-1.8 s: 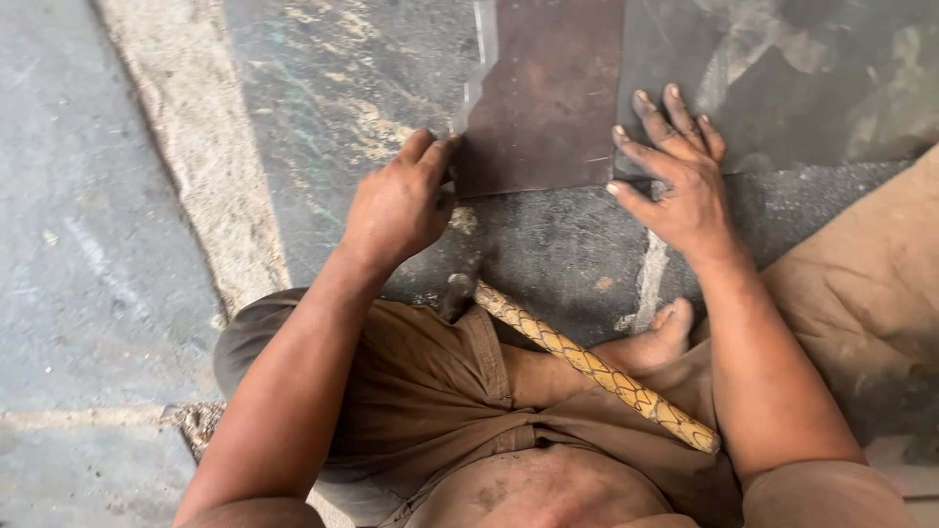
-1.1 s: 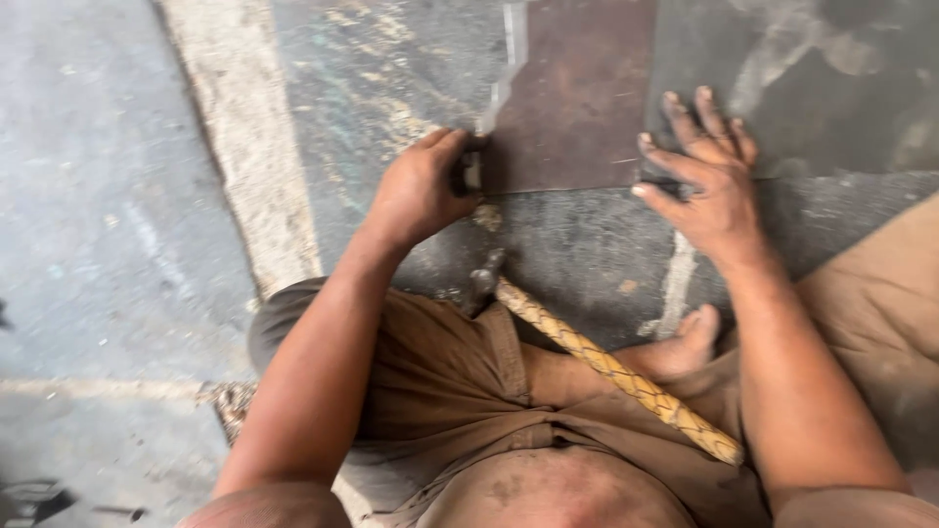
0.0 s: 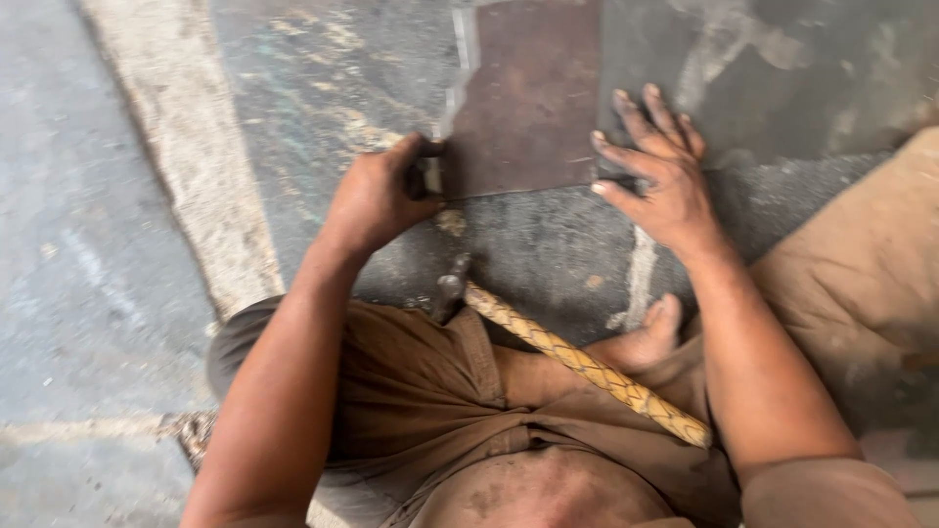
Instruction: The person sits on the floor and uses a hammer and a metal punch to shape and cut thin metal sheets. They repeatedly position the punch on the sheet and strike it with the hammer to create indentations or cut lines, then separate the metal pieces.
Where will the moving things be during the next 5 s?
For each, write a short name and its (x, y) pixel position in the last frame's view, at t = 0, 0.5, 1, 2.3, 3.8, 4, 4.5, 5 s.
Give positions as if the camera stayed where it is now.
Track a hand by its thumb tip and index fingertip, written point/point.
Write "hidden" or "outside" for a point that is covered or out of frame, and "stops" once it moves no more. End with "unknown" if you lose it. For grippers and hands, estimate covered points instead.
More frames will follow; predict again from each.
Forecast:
small reddish-brown metal template: (528, 97) (529, 101) (521, 104) (527, 96) (529, 99) (528, 101) (527, 100) (505, 126)
left hand: (431, 203)/(433, 149) (432, 203)/(433, 149) (430, 199)/(432, 149) (435, 173)/(441, 145) (442, 177)/(438, 149) (438, 175)/(438, 149) (437, 171)/(437, 148) (455, 166)/(446, 148)
right hand: (597, 189)/(596, 153) (597, 185)/(595, 152) (594, 185)/(594, 148) (598, 185)/(597, 144) (594, 181)/(591, 145) (595, 181)/(593, 144) (592, 181)/(593, 144) (587, 170)/(585, 123)

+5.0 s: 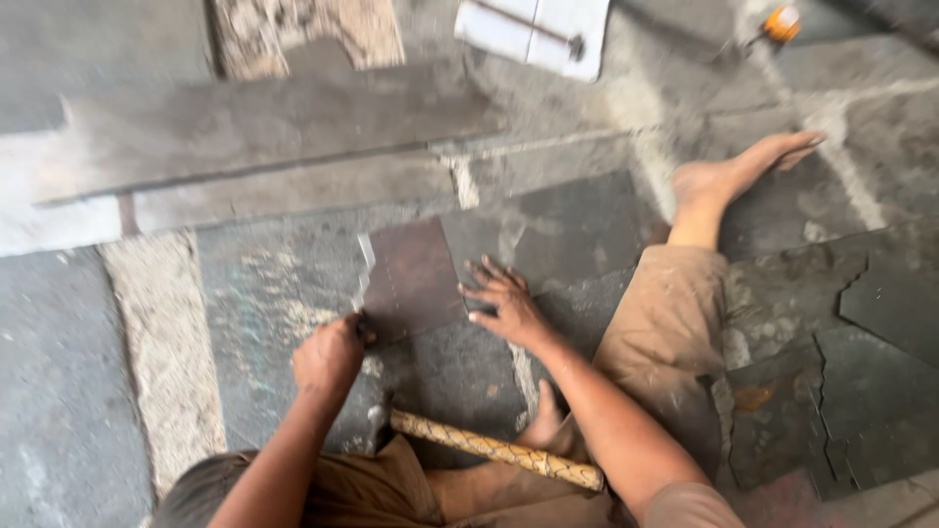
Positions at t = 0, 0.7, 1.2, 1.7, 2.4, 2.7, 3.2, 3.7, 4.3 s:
ball-peen hammer with yellow patterned handle: (481, 446) (450, 476) outside (420, 519) (485, 482) (487, 489) (483, 487) (492, 390) (463, 378)
dark steel punch: hidden hidden hidden hidden (316, 339) (346, 329) (382, 323) (383, 321) (398, 323)
left hand: (371, 330)/(364, 322) (357, 337)/(357, 334) (345, 327)/(358, 325) (357, 331)/(361, 326) (301, 310)/(314, 332) (361, 332)/(348, 317) (390, 329)/(379, 316) (388, 329)/(378, 314) (400, 335)/(386, 311)
right hand: (465, 317)/(454, 289) outside/(541, 476) outside/(516, 526) outside/(490, 508) outside/(491, 475) outside/(482, 479) outside/(487, 495) (538, 499)/(539, 418) (528, 452)/(519, 394)

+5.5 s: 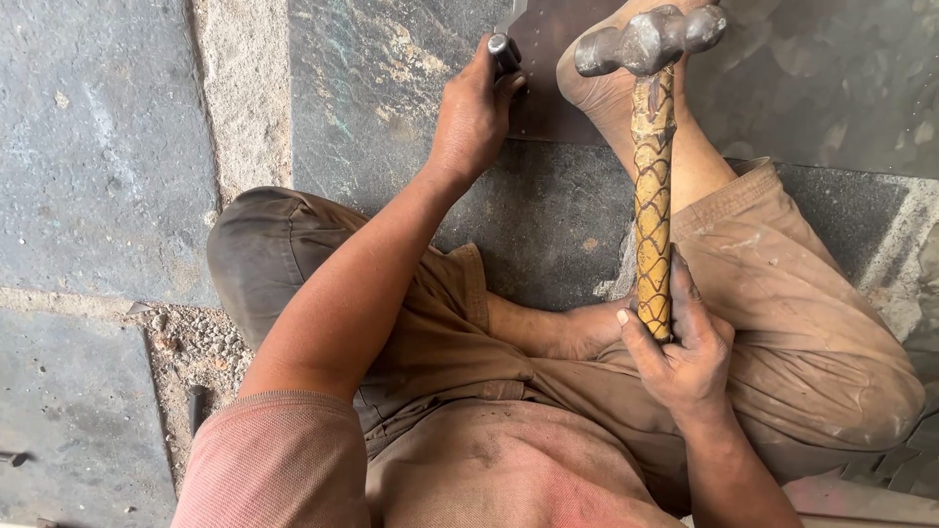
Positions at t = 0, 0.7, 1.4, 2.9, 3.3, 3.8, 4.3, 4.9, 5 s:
ball-peen hammer with yellow patterned handle: (653, 176) (663, 209) (734, 236) (678, 182) (653, 180) (664, 173) (860, 251) (661, 161) (671, 160)
dark steel punch: (505, 57) (507, 100) (510, 101) (498, 63) (509, 59) (509, 55) (516, 58) (514, 40) (515, 31)
left hand: (514, 73)/(512, 47) (512, 117)/(508, 90) (514, 118)/(507, 80) (508, 85)/(500, 67) (520, 75)/(518, 56) (516, 75)/(514, 45) (522, 79)/(513, 32) (523, 54)/(517, 43) (525, 51)/(517, 38)
right hand: (627, 313)/(671, 250) (636, 344)/(695, 288) (645, 362)/(721, 329) (643, 314)/(696, 254) (633, 315)/(681, 254) (639, 324)/(693, 264) (681, 349)/(767, 303) (635, 300)/(688, 240) (637, 300)/(688, 239)

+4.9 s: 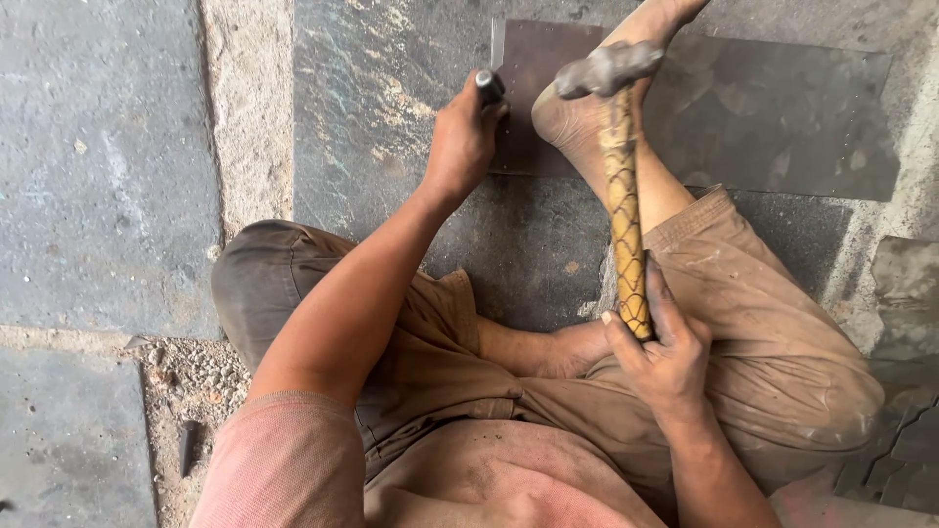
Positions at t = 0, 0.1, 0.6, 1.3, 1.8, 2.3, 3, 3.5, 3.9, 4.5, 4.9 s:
ball-peen hammer with yellow patterned handle: (622, 188) (631, 187) (681, 177) (625, 172) (650, 163) (831, 240) (631, 134) (693, 126) (582, 147) (644, 124) (789, 129)
dark steel punch: (490, 89) (491, 82) (494, 90) (494, 75) (500, 78) (507, 82) (500, 58) (504, 67) (522, 79) (498, 50) (503, 57)
left hand: (498, 101)/(493, 92) (499, 98)/(492, 88) (498, 106)/(496, 78) (501, 92)/(496, 82) (502, 96)/(500, 76) (509, 99)/(503, 57) (506, 76)/(500, 63) (508, 86)/(500, 54) (510, 97)/(513, 64) (506, 64)/(499, 53) (508, 73)/(500, 54)
right hand: (609, 314)/(651, 256) (611, 314)/(652, 255) (627, 323)/(683, 266) (607, 301)/(651, 243) (623, 310)/(665, 250) (703, 322)/(816, 266) (626, 282)/(672, 214) (642, 289)/(701, 225) (616, 267)/(635, 198) (628, 282)/(680, 210) (664, 286)/(748, 231)

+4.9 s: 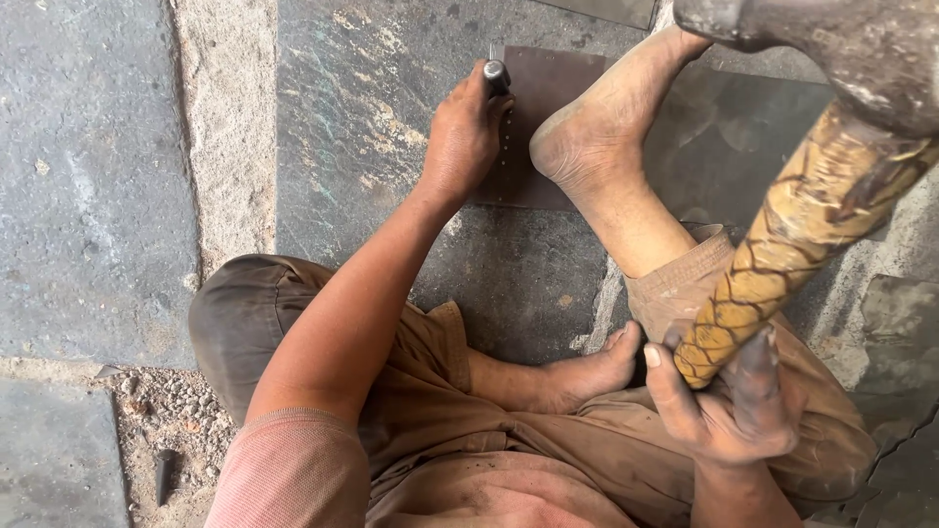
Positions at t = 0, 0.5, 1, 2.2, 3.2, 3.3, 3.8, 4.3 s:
ball-peen hammer with yellow patterned handle: (800, 205) (628, 163) (736, 158) (844, 119) (593, 316) (568, 361) (512, 383) (500, 388)
dark steel punch: (497, 79) (495, 63) (499, 57) (501, 7) outside outside (400, 142) (346, 161)
left hand: (501, 97)/(494, 76) (506, 83)/(498, 70) (506, 76)/(498, 52) (511, 27)/(498, 9) outside outside (407, 155)/(396, 145) (383, 176)/(361, 172)
right hand: (662, 349)/(754, 311) (619, 310)/(666, 244) (650, 325)/(731, 272) (697, 294)/(780, 237) (599, 408)/(616, 343) (577, 444)/(580, 381) (502, 494)/(528, 423) (500, 511)/(505, 440)

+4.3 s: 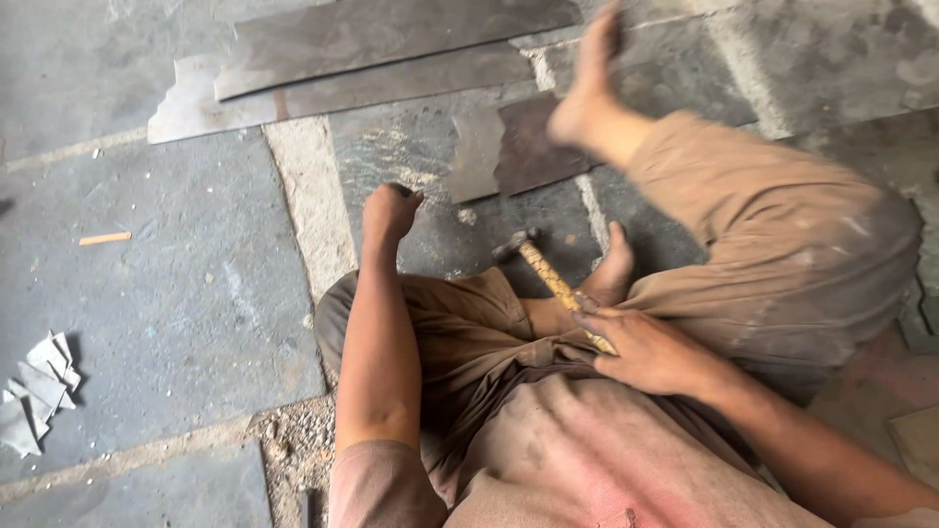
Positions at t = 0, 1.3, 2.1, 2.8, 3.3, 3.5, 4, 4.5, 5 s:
ball-peen hammer with yellow patterned handle: (555, 285) (589, 286) stops
dark steel punch: (402, 191) (446, 171) (371, 154) (333, 148) (334, 145) (347, 143) (370, 160) (389, 155) (400, 222)
long grey metal sheet: (646, 100) (589, 140) (544, 139) (511, 171) (493, 170) (509, 159) (568, 134) (552, 126) (535, 135)
left hand: (426, 189)/(412, 199) (474, 173)/(450, 176) (386, 151)/(378, 139) (350, 132)/(347, 162) (355, 123)/(343, 158) (368, 128)/(366, 153) (384, 167)/(380, 156) (425, 168)/(392, 155) (405, 244)/(396, 233)
right hand: (596, 358)/(574, 307) (631, 220)/(652, 233) (680, 86)/(688, 83) (658, 82)/(653, 113) (653, 92)/(655, 122) (647, 96)/(649, 104) (730, 125)/(748, 132) (573, 291)/(562, 251) (560, 287)/(554, 252)

